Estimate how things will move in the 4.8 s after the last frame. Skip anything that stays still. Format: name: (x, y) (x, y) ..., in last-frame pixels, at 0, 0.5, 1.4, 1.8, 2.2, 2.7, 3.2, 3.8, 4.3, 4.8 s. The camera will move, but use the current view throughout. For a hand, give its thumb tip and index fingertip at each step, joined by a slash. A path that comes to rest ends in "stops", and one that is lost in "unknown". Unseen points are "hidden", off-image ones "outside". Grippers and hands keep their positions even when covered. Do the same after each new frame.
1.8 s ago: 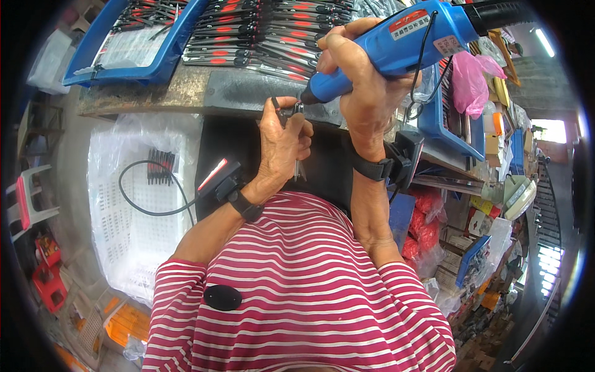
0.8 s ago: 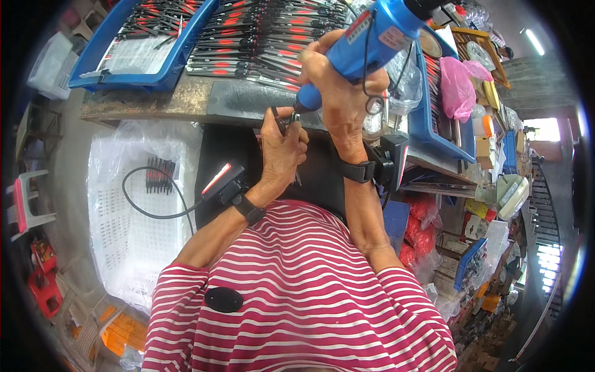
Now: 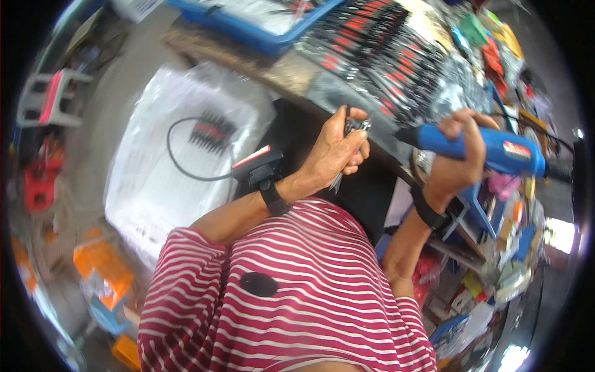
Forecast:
blue electric screwdriver: (483, 149) (479, 147) (478, 173) (478, 178) (474, 179) (474, 179) (472, 178) (470, 178) (471, 180) (471, 163)
pair of black and red drawing compasses: (347, 149) (155, 127) (184, 125) (191, 122) (192, 128) (189, 128) (190, 128) (195, 126) stops
left hand: (365, 131)/(363, 117) (154, 112)/(153, 111) (193, 130)/(189, 129) (199, 128)/(195, 126) (198, 137)/(197, 140) (191, 144)/(188, 142) (190, 141)/(186, 139) (192, 145)/(192, 142) (186, 143)/(184, 137) (304, 90)/(314, 80)
right hand: (469, 129)/(475, 112) (477, 133)/(480, 118) (493, 166)/(492, 156) (490, 170)/(490, 162) (491, 171)/(490, 163) (491, 168)/(490, 163) (487, 168)/(486, 163) (485, 168)/(483, 162) (485, 173)/(485, 161) (468, 153)/(475, 140)

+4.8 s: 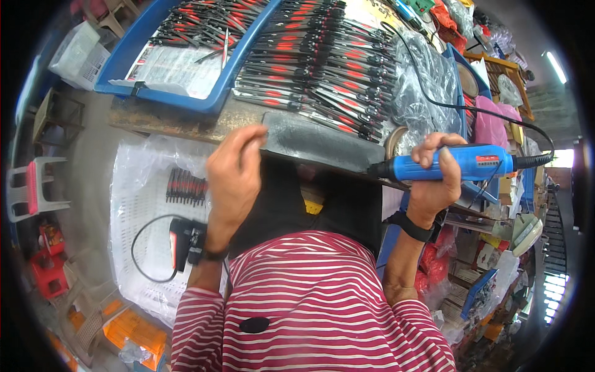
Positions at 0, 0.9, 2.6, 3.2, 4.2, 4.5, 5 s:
blue electric screwdriver: (451, 164) (455, 164) (459, 148) (452, 146) (455, 145) (461, 153) (461, 154)
black and red drawing compass: (268, 102) (274, 96) (335, 188) stops
left hand: (253, 144)/(259, 130) (280, 96)/(298, 85) (349, 171)/(342, 156) stops
right hand: (446, 155)/(451, 136) (438, 151)/(443, 138) (417, 135)/(419, 111) (405, 144)/(397, 127) (395, 137)/(397, 127) (412, 149)/(412, 131) (469, 172)/(400, 115)

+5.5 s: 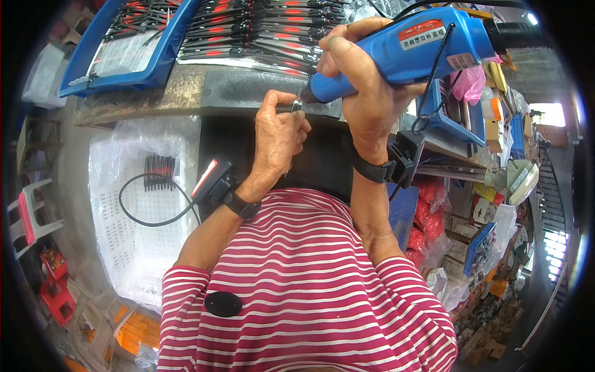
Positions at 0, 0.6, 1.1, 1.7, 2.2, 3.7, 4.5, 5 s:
blue electric screwdriver: (404, 52) (392, 45) (377, 34) (356, 36) (398, 46) (465, 157) (445, 125) (442, 117)
black and red drawing compass: (292, 133) (290, 132) (290, 127) (293, 136) (291, 134) (405, 75) (399, 65) (399, 65)
left hand: (302, 115)/(295, 101) (302, 113)/(296, 103) (303, 114)/(296, 105) (301, 111)/(293, 103) (300, 111)/(294, 100) (396, 58)/(395, 50) (320, 51)/(328, 47) (323, 45)/(330, 38)
right hand: (339, 54)/(324, 35) (325, 50)/(313, 41) (304, 42)/(304, 31) (292, 51)/(300, 46) (332, 47)/(338, 34) (453, 163)/(452, 136) (427, 126)/(428, 98) (426, 117)/(424, 91)

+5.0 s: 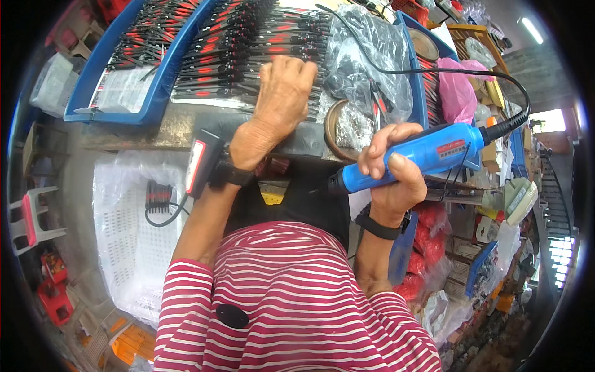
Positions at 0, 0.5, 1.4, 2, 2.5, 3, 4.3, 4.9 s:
blue electric screwdriver: (416, 156) (410, 132) (365, 96) (363, 98) (355, 95) (346, 93) (329, 79) (334, 81)
black and red drawing compass: (286, 96) (266, 120) (271, 169) stops
left hand: (306, 82)/(312, 76) (285, 103)/(276, 86) (277, 152)/(271, 133) (278, 152)/(273, 135) (280, 150)/(273, 136) (279, 148)/(274, 136) stops
right hand: (398, 158)/(398, 130) (393, 126)/(394, 96) (314, 92)/(322, 66) (312, 93)/(320, 68) (302, 93)/(310, 62) (296, 90)/(304, 65) (274, 94)/(269, 95) (277, 93)/(267, 88)

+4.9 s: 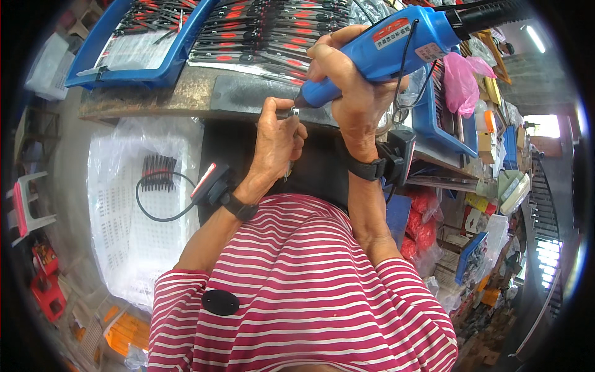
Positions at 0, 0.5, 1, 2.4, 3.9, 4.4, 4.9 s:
blue electric screwdriver: (381, 52) (377, 52) (360, 49) (433, 104) (427, 93) (405, 68) (395, 64)
black and red drawing compass: (290, 139) (290, 139) (291, 140) (221, 65) (266, 118) (278, 136) (281, 139)
black and red drawing compass: hidden hidden hidden (229, 56) (278, 126) (288, 144) (289, 142)
left hand: (296, 117)/(293, 108) (297, 118)/(293, 108) (297, 120)/(292, 109) (235, 55)/(240, 40) (288, 97)/(283, 91) (296, 119)/(289, 108) (297, 120)/(288, 108)
right hand: (326, 54)/(318, 49) (324, 58)/(315, 45) (294, 64)/(299, 58) (407, 94)/(412, 74) (403, 76)/(406, 59) (352, 59)/(362, 42) (343, 55)/(349, 36)

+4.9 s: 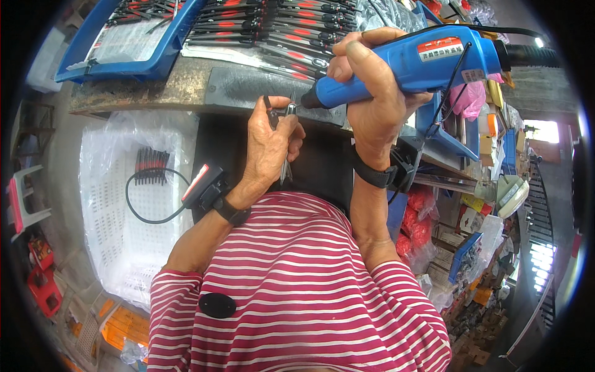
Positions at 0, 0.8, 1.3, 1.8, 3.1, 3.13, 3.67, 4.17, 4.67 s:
blue electric screwdriver: (411, 65) (399, 55) (383, 49) (398, 52) (384, 46) (383, 45) (359, 36) (355, 33) (426, 101)
black and red drawing compass: (279, 136) (280, 138) (278, 137) (279, 136) (280, 137) (279, 137) (280, 136) (279, 134) (189, 148)
black and red drawing compass: (287, 139) (289, 141) (286, 140) (287, 139) (289, 139) (289, 139) (289, 139) (289, 139) (197, 137)
left hand: (297, 117)/(287, 103) (296, 117)/(287, 107) (295, 116)/(285, 106) (295, 116)/(286, 105) (296, 116)/(287, 104) (296, 116)/(287, 104) (297, 118)/(286, 102) (297, 117)/(288, 101) (192, 119)/(196, 102)
right hand: (354, 51)/(362, 31) (321, 56)/(316, 50) (317, 60)/(315, 50) (323, 67)/(322, 51) (316, 59)/(303, 49) (315, 59)/(303, 49) (295, 48)/(298, 44) (295, 42)/(303, 37) (422, 87)/(419, 53)

